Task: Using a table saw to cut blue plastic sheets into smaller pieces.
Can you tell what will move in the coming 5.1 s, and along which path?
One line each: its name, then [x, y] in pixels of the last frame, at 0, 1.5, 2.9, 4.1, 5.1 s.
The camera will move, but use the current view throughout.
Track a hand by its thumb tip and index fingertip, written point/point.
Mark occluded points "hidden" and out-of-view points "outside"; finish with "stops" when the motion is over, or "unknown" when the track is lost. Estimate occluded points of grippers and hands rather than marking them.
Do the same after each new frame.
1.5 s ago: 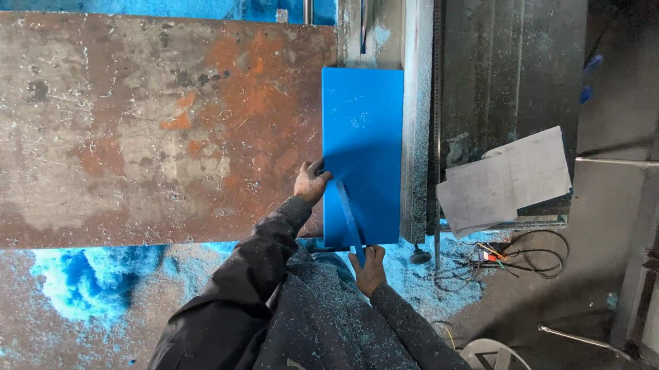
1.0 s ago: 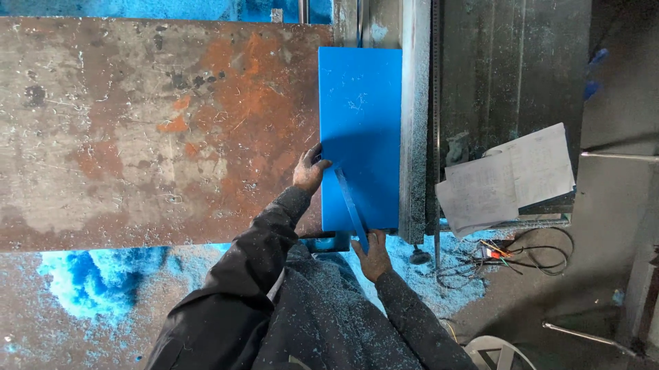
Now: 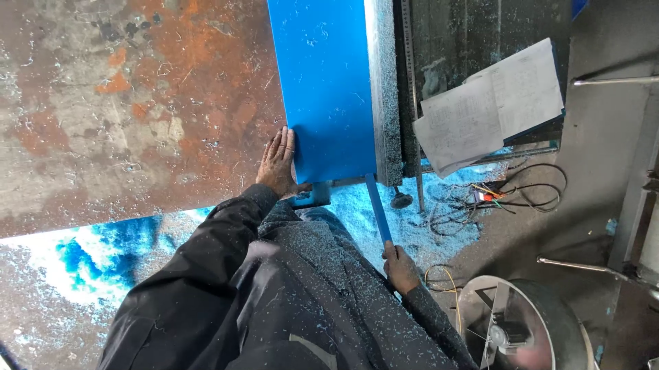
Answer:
blue plastic push stick: [380, 216] [378, 192] [370, 168] [367, 149] [358, 102]
small blue plastic sheet: [324, 82] [324, 50] [323, 20] [308, 5] outside
rusty metal sliding table: [139, 108] [117, 95] [132, 56] [102, 59] [109, 65]
left hand: [314, 189]/[291, 133] [306, 158]/[291, 106] [302, 128]/[284, 71] [297, 125]/[276, 62] [282, 80]/[271, 17]
right hand: [388, 243]/[384, 258] [384, 218]/[383, 237] [370, 200]/[372, 214] [370, 178]/[375, 189] [360, 129]/[361, 154]

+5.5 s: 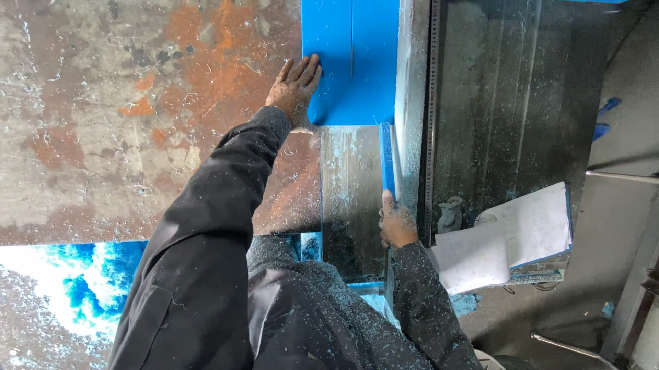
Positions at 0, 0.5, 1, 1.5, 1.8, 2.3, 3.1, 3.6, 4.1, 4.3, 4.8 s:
blue plastic push stick: [387, 164] [387, 138] [407, 84] [411, 92] [428, 29] [413, 266] [433, 324] [420, 342] [403, 351] [395, 343] [389, 325]
small blue plastic sheet: [350, 49] [349, 32] [317, 23] [281, 67] [259, 137] [267, 163] [379, 229] [380, 221] [382, 210] [378, 210] [376, 197]
narrow blue plastic plank: hidden hidden [382, 14] outside hidden hidden hidden hidden hidden hidden hidden
rusty metal sliding table: [154, 113] [161, 114] [170, 122] [159, 110] [137, 133] [176, 118] stops
left hand: [316, 135]/[318, 66] [308, 74]/[319, 37] [293, 58]/[309, 3] [273, 176]/[258, 119] [277, 223]/[250, 191] [295, 223]/[248, 184] [399, 283]/[363, 241] [382, 254]/[361, 227] [379, 273]/[390, 233] [377, 271]/[388, 230] [376, 257]/[385, 221]
right hand: [385, 191]/[382, 214] [384, 165]/[381, 189] [408, 101]/[402, 131] [411, 108]/[407, 132] [424, 51]/[415, 81] [391, 301]/[393, 306] [415, 351]/[414, 349] outside outside outside [398, 363]/[388, 369]

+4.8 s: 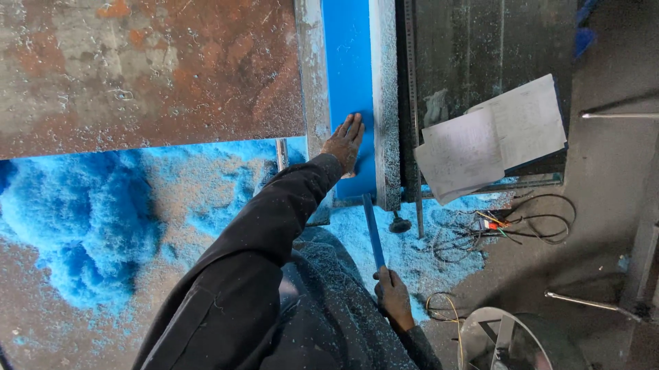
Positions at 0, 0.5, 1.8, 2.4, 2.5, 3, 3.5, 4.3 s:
blue plastic push stick: [374, 234] [374, 227] [374, 213] [373, 209] [374, 210] [379, 218] [376, 216] [379, 207]
small blue plastic sheet: [350, 95] [352, 90] [356, 69] [354, 64] [355, 66] [359, 72] [363, 65] [367, 65]
rusty metal sliding table: [149, 64] [149, 64] [127, 39] [134, 20] [141, 11] outside outside outside
left hand: [357, 168]/[363, 124] [353, 142]/[365, 115] [243, 158]/[229, 125] [238, 132]/[223, 92] [236, 121]/[223, 81] [231, 50]/[214, 5] outside outside
right hand: [383, 268]/[374, 279] [381, 260]/[373, 272] [381, 245]/[371, 256] [380, 243]/[369, 253] [380, 244]/[370, 253] [382, 253]/[372, 265] [381, 251]/[370, 263] [380, 241]/[374, 250]

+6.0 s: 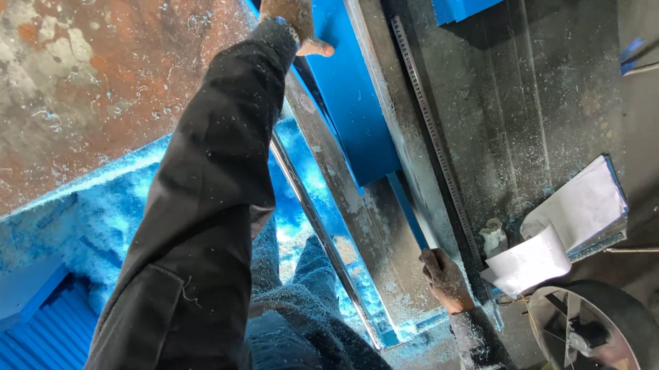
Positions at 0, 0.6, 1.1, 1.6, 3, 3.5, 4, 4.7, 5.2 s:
blue plastic push stick: [409, 214] [365, 132] [305, 149] [310, 228] [422, 286] [500, 273] [369, 279] [284, 271] [295, 280]
small blue plastic sheet: [350, 87] [301, 15] outside stops
thin blue plastic strip: [324, 118] [290, 113] [256, 107] [230, 180] [229, 246] [229, 246] [229, 246] hidden hidden
rusty metal sliding table: [93, 87] [93, 87] [93, 87] [93, 87] [93, 87] [93, 87] [93, 87] outside [42, 286]
right hand: [424, 254]/[420, 261] [386, 173]/[385, 192] [322, 180]/[338, 193] [326, 272]/[325, 286] [419, 319]/[414, 320] [481, 300]/[479, 305] [367, 310]/[374, 315] [274, 302]/[282, 313] [284, 310]/[290, 320]

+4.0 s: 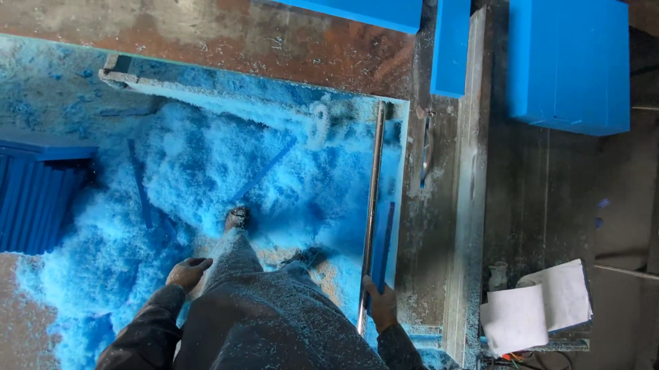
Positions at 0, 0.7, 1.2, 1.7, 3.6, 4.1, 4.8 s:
blue plastic push stick: [382, 250] [324, 200] [308, 233] [344, 236] [224, 43] [218, 74] [231, 200]
large blue plastic sheet: [360, 10] [360, 10] [360, 10] [360, 10] [151, 123] [152, 130] [257, 169]
rusty metal sliding table: [216, 39] [193, 84] [190, 121] [201, 138] [174, 270] [173, 275] [284, 113]
left hand: [212, 259]/[205, 259] [177, 116]/[182, 128] [174, 127]/[190, 132] [175, 159]/[187, 161] unknown
right hand: [367, 279]/[367, 291] [299, 221]/[296, 238] [281, 253]/[278, 269] [321, 259]/[321, 276] [241, 77]/[255, 59] [233, 106]/[249, 89] [235, 243]/[255, 225]

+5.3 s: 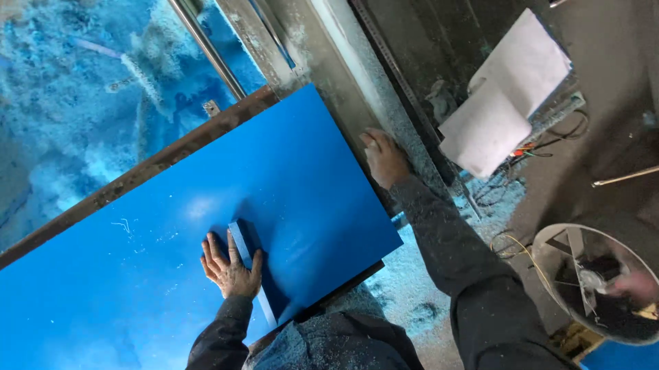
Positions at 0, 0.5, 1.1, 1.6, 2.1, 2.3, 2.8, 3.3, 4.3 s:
blue plastic push stick: [254, 272] [254, 253] [251, 254] [234, 264] hidden hidden hidden hidden [10, 324]
large blue plastic sheet: [180, 252] [194, 243] [187, 252] [154, 285] [127, 254] stops
left hand: [260, 250]/[226, 228] [252, 247]/[217, 225] [252, 247]/[219, 225] [255, 238]/[222, 217] [215, 199]/[193, 210] [168, 223]/[164, 206] [73, 268]/[86, 235] [16, 307]/[13, 276] outside/[26, 245]
right hand: [365, 148]/[363, 133] [373, 194]/[365, 177] [322, 121]/[331, 97] [366, 215]/[363, 196] unknown

